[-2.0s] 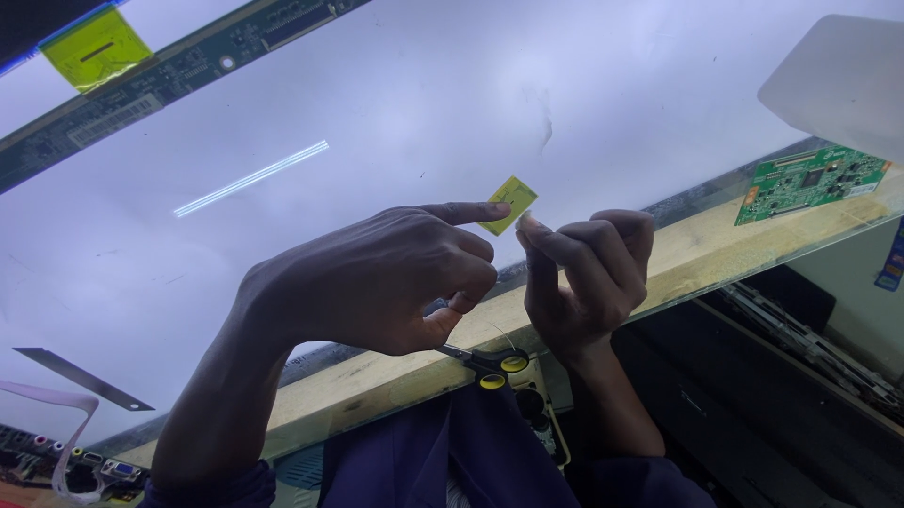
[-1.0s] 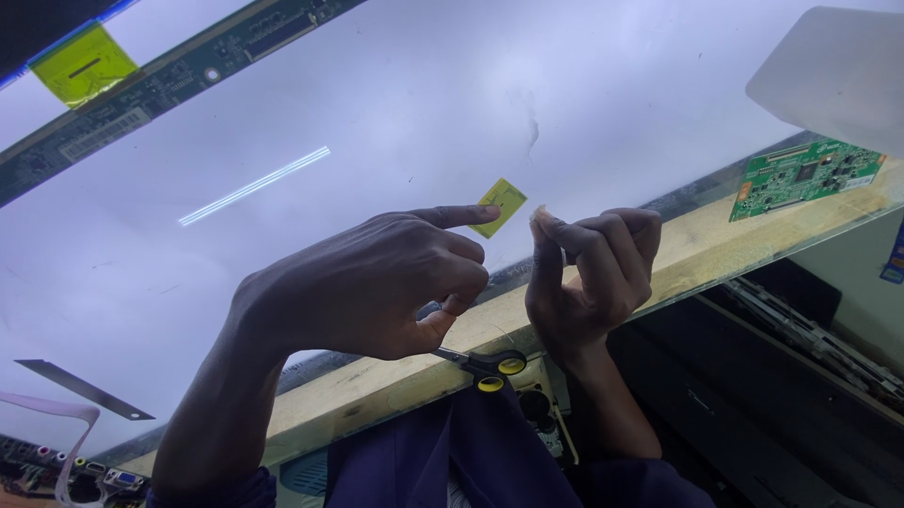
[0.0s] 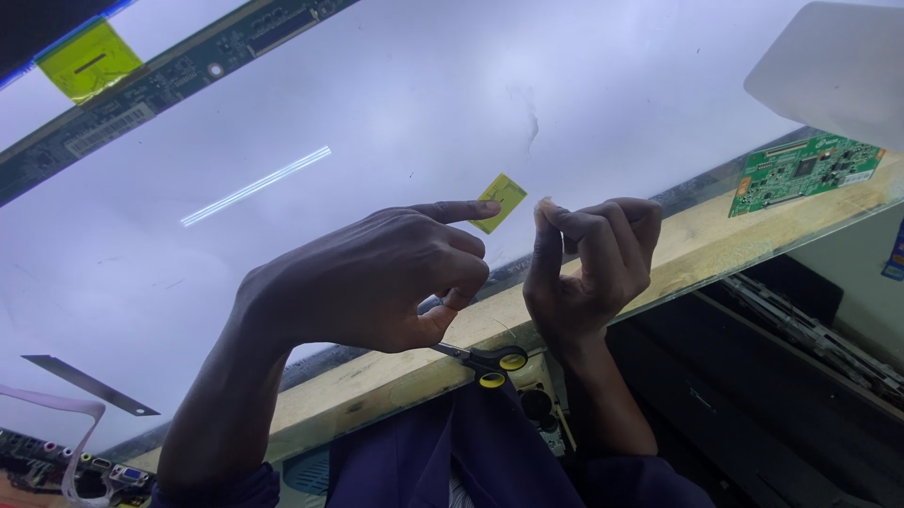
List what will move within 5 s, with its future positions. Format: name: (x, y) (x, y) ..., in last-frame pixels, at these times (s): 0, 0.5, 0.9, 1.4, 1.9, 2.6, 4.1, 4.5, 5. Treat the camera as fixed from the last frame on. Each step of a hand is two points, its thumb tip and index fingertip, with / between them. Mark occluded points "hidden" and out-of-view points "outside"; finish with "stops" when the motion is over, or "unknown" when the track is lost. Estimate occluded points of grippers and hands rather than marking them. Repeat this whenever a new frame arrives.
small white cotton wad: (545, 205) (507, 233) (496, 236) (651, 207) (651, 207) hidden hidden hidden hidden
thin strip of bonding tape: hidden hidden hidden (481, 317) (509, 280) (483, 251) (491, 254) (519, 235) (493, 246)
left hand: (466, 297)/(432, 313) (474, 297)/(437, 313) (469, 296)/(435, 311) (478, 312)/(457, 317) (457, 266)/(451, 292) (436, 267)/(427, 284) (441, 266)/(433, 288) (431, 268)/(444, 262) (433, 255)/(421, 270)
right hand: (552, 197)/(546, 220) (514, 233)/(511, 249) (506, 238)/(497, 244) (662, 242)/(645, 236) (579, 294)/(563, 265) (535, 249)/(537, 233) (525, 235)/(532, 231) (557, 209)/(568, 210) (523, 220)/(529, 221)

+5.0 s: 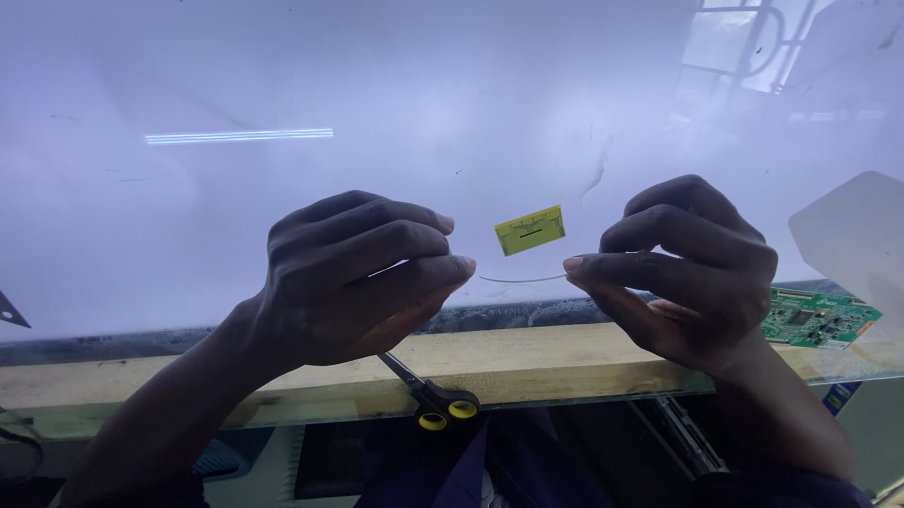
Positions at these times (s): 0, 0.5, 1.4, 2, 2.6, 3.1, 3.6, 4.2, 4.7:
thin strip of bonding tape: (527, 279) (539, 265) (535, 243) (536, 242) stops
left hand: (472, 263)/(453, 274) (463, 250)/(460, 259) (483, 246)/(465, 241) (481, 240)/(467, 234) (486, 239)/(465, 234) (483, 241)/(465, 235) (475, 246)/(472, 237) (485, 238)/(468, 234) (484, 238)/(469, 234)
right hand: (572, 264)/(577, 268) (590, 246)/(595, 254) (595, 225)/(592, 233) (593, 222)/(593, 230) stops

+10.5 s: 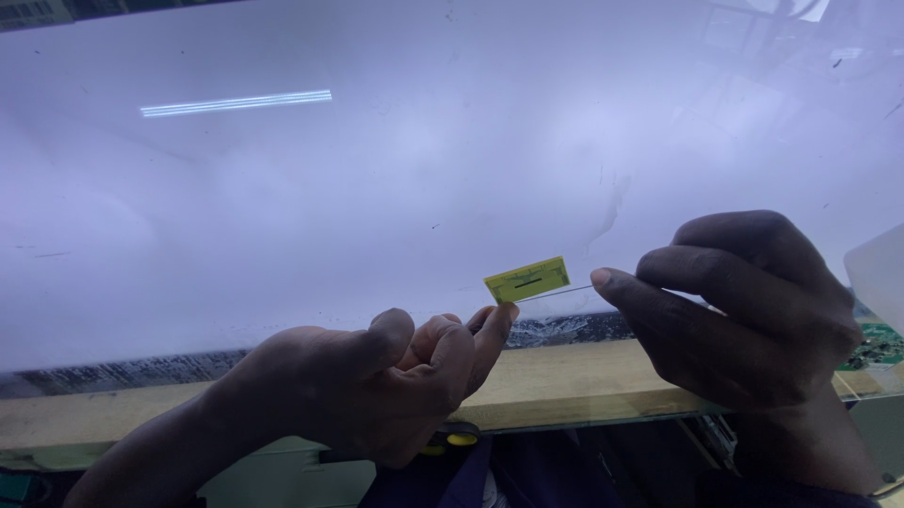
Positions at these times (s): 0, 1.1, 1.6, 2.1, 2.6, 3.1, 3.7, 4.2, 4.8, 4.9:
left hand: (442, 336)/(497, 308) (445, 329)/(493, 308) (439, 337)/(506, 305) (446, 338)/(510, 305) (437, 343)/(507, 303) (433, 332)/(498, 305) (435, 344)/(499, 305) (437, 355)/(501, 304) (442, 361)/(501, 306) (446, 358)/(501, 306)
right hand: (622, 268)/(602, 280) (606, 265)/(605, 276) (603, 266)/(606, 278) (606, 267)/(610, 276) (629, 266)/(636, 286) (555, 377)/(563, 352) (565, 328)/(544, 299) stops

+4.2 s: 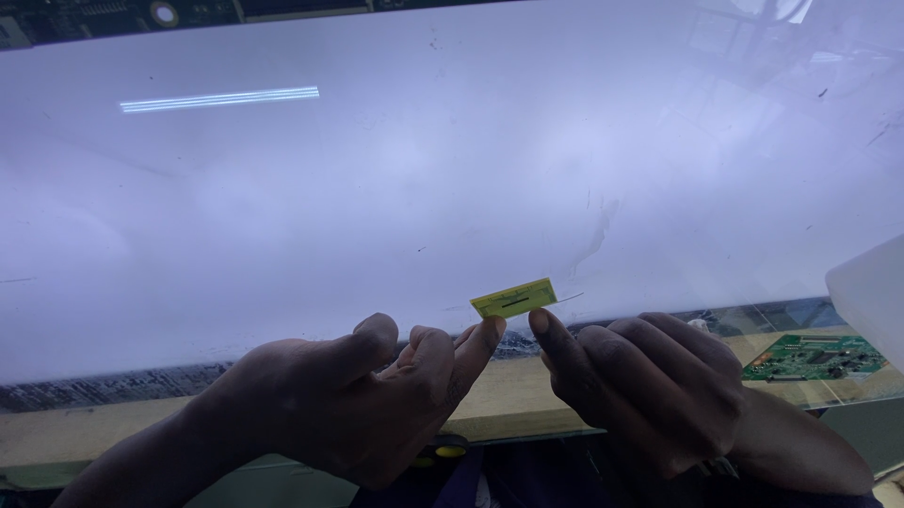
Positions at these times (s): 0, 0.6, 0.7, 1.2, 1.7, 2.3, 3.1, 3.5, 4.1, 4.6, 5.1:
left hand: (428, 376)/(493, 321) (433, 382)/(493, 324) (437, 379)/(493, 324) (425, 360)/(493, 322) (432, 366)/(493, 322) (437, 380)/(492, 324) (436, 381)/(484, 322) (438, 377)/(482, 324) (437, 376)/(488, 321) (430, 384)/(440, 349) (448, 352)/(465, 323)
right hand: (558, 347)/(535, 314) (559, 347)/(537, 310) (560, 344)/(537, 312) (564, 348)/(538, 310) (573, 342)/(546, 304) (574, 340)/(553, 309) (571, 347)/(542, 312) (569, 350)/(538, 314) stops

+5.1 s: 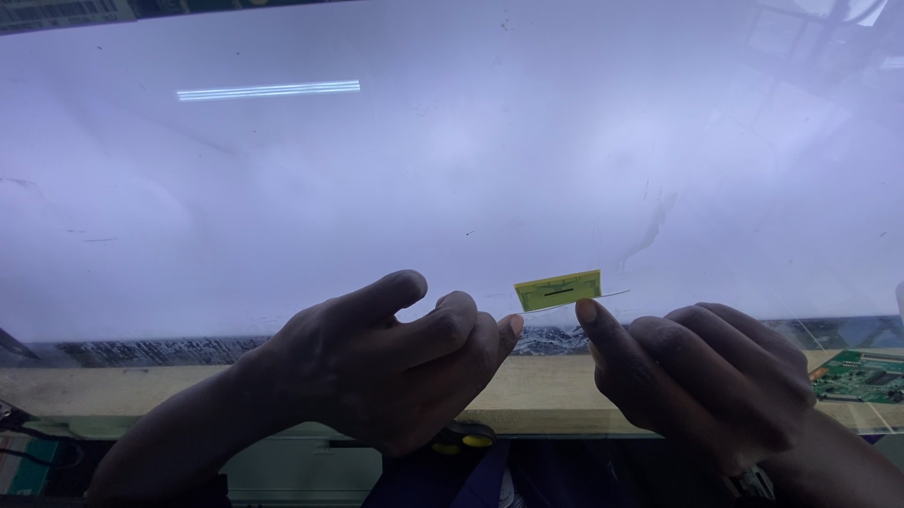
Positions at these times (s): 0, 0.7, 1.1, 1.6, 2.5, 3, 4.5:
left hand: (494, 335)/(510, 308) (503, 345)/(535, 307) (486, 357)/(546, 288) (479, 354)/(541, 287) (485, 356)/(540, 286) (487, 348)/(541, 287) (497, 355)/(539, 298)
right hand: (612, 327)/(581, 304) (611, 331)/(582, 306) (613, 329)/(581, 306) (594, 350)/(564, 320) (597, 330)/(572, 305) (596, 331)/(571, 306) (606, 337)/(572, 307)

